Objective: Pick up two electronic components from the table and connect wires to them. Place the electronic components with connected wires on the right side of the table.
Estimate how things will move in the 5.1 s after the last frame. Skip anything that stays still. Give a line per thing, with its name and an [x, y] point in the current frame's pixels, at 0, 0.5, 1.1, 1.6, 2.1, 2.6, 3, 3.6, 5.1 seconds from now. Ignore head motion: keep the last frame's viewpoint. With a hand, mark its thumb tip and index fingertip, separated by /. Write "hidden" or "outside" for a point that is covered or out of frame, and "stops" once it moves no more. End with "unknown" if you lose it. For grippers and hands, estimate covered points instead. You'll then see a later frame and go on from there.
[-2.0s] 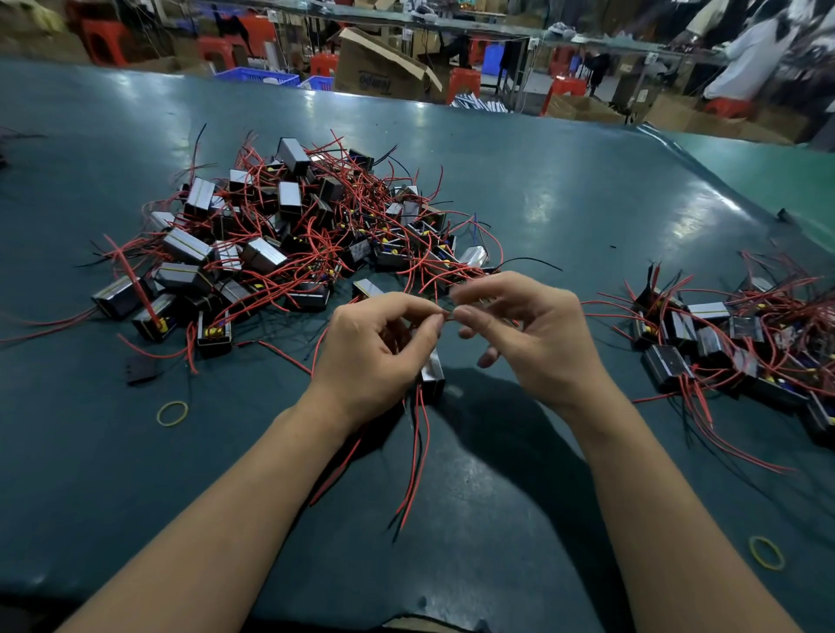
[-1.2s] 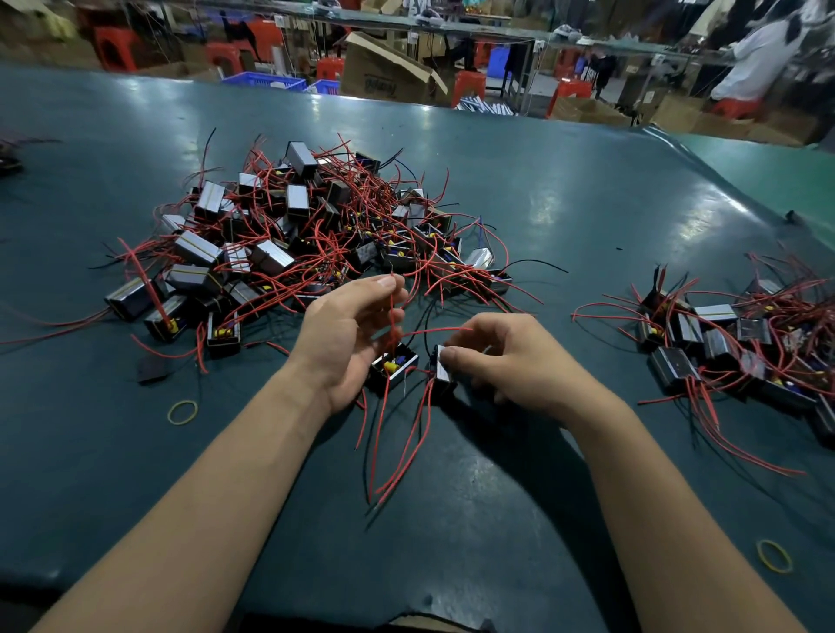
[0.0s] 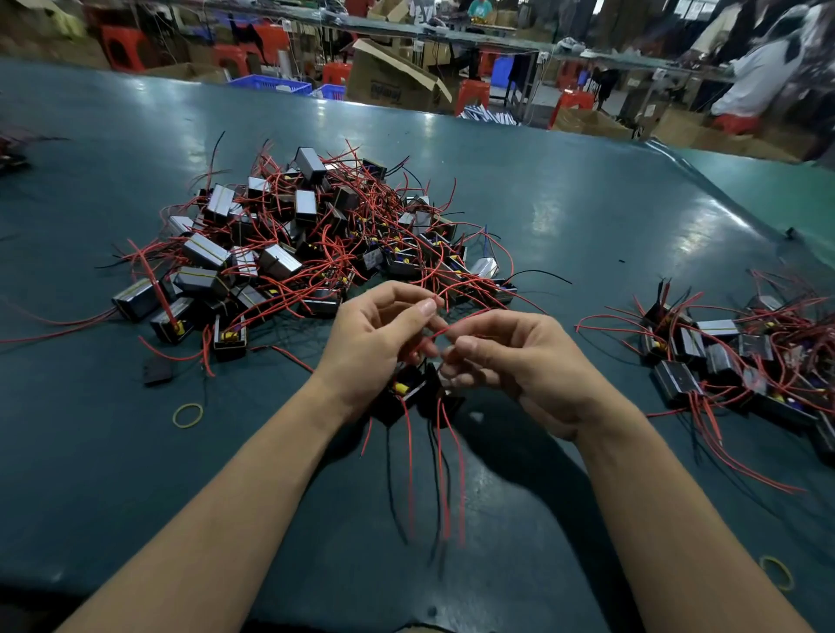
black electronic module with red wires: [398, 393] [410, 405] hidden hidden hidden hidden hidden hidden [631, 356]
black electronic module with red wires: [441, 394] [445, 401] [436, 389] [419, 358] [429, 380] [433, 385] [440, 373] [433, 369] [672, 365]
left hand: [429, 305]/[438, 306] [446, 326]/[456, 322] [452, 329]/[460, 329] [454, 336]/[461, 331] [444, 325]/[448, 323] [452, 333]/[457, 328] [438, 299]/[446, 280] [241, 270]/[288, 275] [383, 322]/[385, 311]
right hand: [461, 346]/[448, 338] [464, 323]/[469, 314] [466, 325]/[462, 319] [467, 336]/[464, 329] [466, 333]/[462, 310] [464, 329]/[465, 356] [511, 289]/[500, 330] [308, 347]/[324, 339] [390, 263]/[383, 245]

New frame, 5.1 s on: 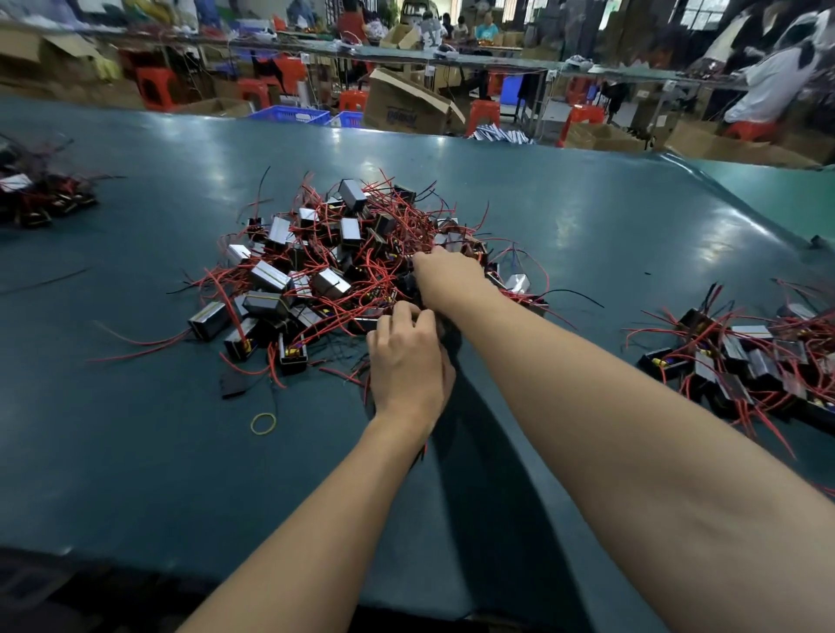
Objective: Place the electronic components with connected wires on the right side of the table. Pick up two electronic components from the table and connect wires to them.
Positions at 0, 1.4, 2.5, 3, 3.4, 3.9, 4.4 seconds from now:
black electronic module with red wires: hidden [420, 299] [416, 322] [484, 373] [474, 379] [477, 398] [478, 430]
black electronic module with red wires: [411, 282] [531, 369] [532, 371] [533, 378] [540, 380] [519, 406] [519, 430]
black electronic module with red wires: hidden hidden [446, 336] [493, 343] stops
left hand: [430, 338]/[430, 328] [443, 303]/[416, 283] [416, 324]/[413, 301] [491, 367]/[473, 369] [475, 363]/[472, 359] [473, 312]/[492, 344] [508, 359]/[503, 358]
right hand: [430, 283]/[422, 267] [504, 362]/[530, 297] [510, 352]/[529, 312] [521, 354]/[532, 355] [533, 346]/[535, 349] [529, 343]/[529, 335] [514, 347]/[513, 337]

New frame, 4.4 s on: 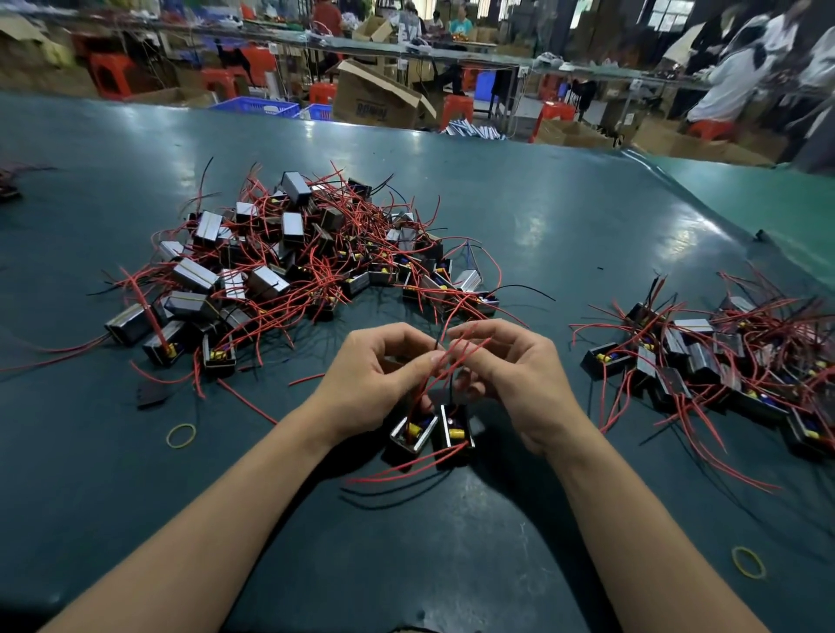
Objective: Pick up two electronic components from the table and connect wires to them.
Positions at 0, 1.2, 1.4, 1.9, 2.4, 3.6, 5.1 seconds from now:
black electronic module with red wires: [453, 432] [424, 436] [423, 436] [423, 436] [426, 432] [418, 432] [416, 426]
right hand: [450, 345]/[448, 335] [452, 337]/[453, 337] [461, 334]/[460, 339] [457, 334]/[457, 342] [463, 337]/[464, 337] [461, 349]/[459, 359] [456, 339]/[462, 366]

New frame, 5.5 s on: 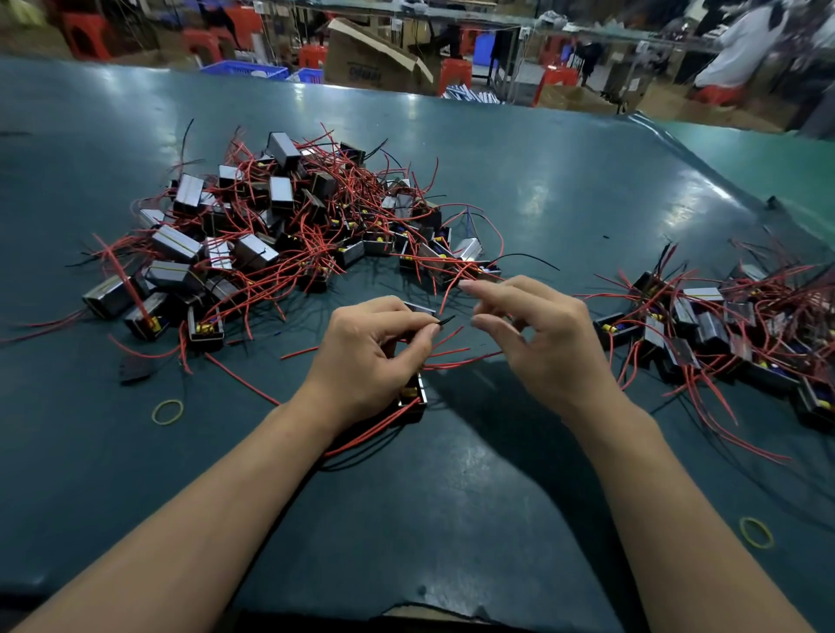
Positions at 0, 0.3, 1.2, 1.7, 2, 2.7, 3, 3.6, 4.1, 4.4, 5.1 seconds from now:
black electronic module with red wires: [411, 395] [413, 400] [415, 373] [426, 374] [423, 377] [419, 380] [412, 383] [411, 383] [409, 389] [409, 388] [402, 389]
left hand: [428, 325]/[435, 322] [434, 331]/[441, 329] [421, 313]/[422, 304] [381, 272]/[384, 269] [417, 314]/[418, 307] [437, 320]/[442, 302] [433, 327]/[438, 312] [428, 329]/[436, 320] [430, 326]/[435, 327] [430, 327]/[441, 316] [431, 329]/[434, 324]
right hand: [476, 314]/[467, 285] [464, 319]/[461, 317] [462, 311]/[449, 307] [470, 297]/[465, 298] [469, 302]/[467, 303] [463, 301]/[459, 299] [469, 305]/[465, 308] [466, 308]/[468, 312] [462, 316]/[467, 319] [464, 319]/[475, 324] [457, 315]/[459, 308]

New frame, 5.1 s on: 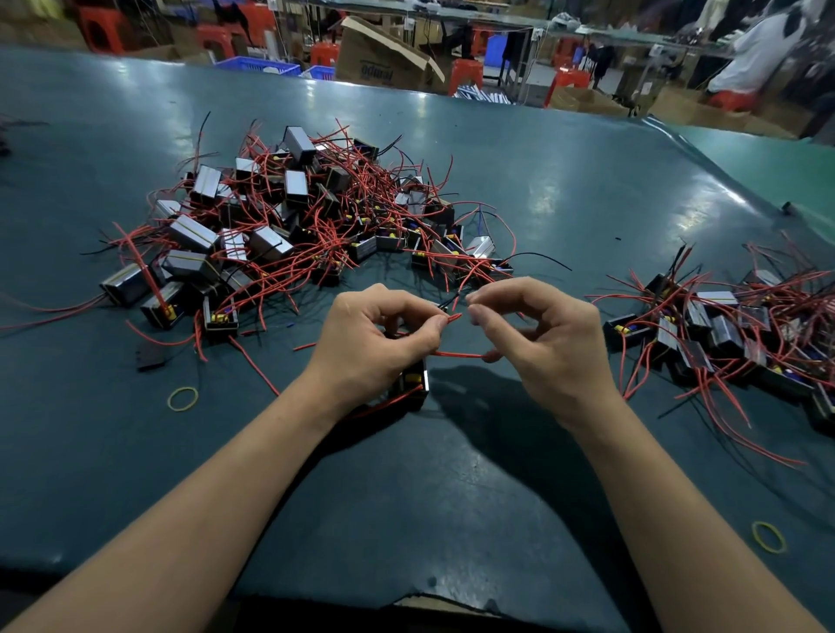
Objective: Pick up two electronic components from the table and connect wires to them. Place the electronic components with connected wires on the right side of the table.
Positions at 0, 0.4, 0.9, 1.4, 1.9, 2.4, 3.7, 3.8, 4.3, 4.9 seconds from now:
black electronic module with red wires: [414, 382] [416, 382] [415, 379] [415, 386] [414, 384] [429, 388] [685, 391] stops
black electronic module with red wires: [434, 311] [434, 311] [434, 311] [434, 311] [434, 311] [434, 311] [434, 311] [435, 313] [397, 305] [382, 301]
left hand: [443, 323]/[448, 319] [446, 326]/[454, 318] [442, 317]/[447, 315] [446, 320]/[451, 314] [437, 318]/[443, 312] [455, 325]/[458, 317] [404, 288]/[409, 293] [426, 317]/[427, 297] [393, 287]/[381, 274] [351, 280]/[351, 250]
right hand: [471, 311]/[473, 303] [470, 305]/[465, 322] [462, 307]/[476, 327] [469, 311]/[469, 339] [482, 301]/[470, 301] [474, 316]/[492, 334] [471, 325]/[490, 345] [471, 336]/[494, 353] [480, 331]/[503, 355] [480, 328]/[501, 351]

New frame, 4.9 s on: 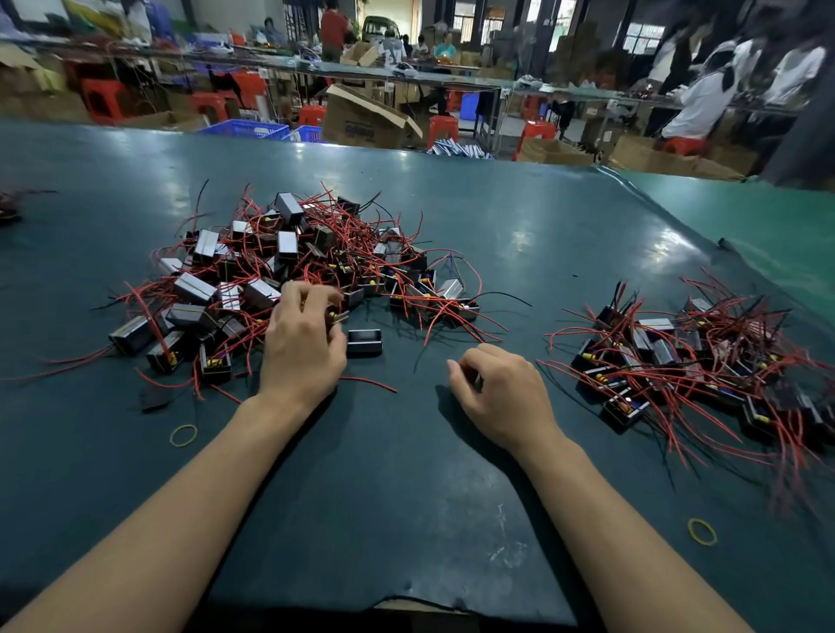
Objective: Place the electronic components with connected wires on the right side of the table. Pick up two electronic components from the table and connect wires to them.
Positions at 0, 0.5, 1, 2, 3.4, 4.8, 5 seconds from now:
black electronic module with red wires: [331, 315] [447, 357] [493, 359] [488, 377] [445, 410] [437, 410] [422, 409]
black electronic module with red wires: hidden hidden hidden [398, 390] [395, 395] [400, 428] [390, 421]
left hand: [335, 326]/[335, 299] [397, 382]/[429, 357] [367, 305]/[356, 307] [415, 397]/[400, 369] [406, 343]/[402, 349] [438, 364]/[431, 357] [439, 362]/[436, 353]
right hand: [449, 362]/[469, 382] [458, 368]/[449, 330] [509, 352]/[481, 337] [490, 342]/[489, 321] [474, 375]/[469, 377] [457, 348]/[452, 340] [457, 353]/[457, 346]

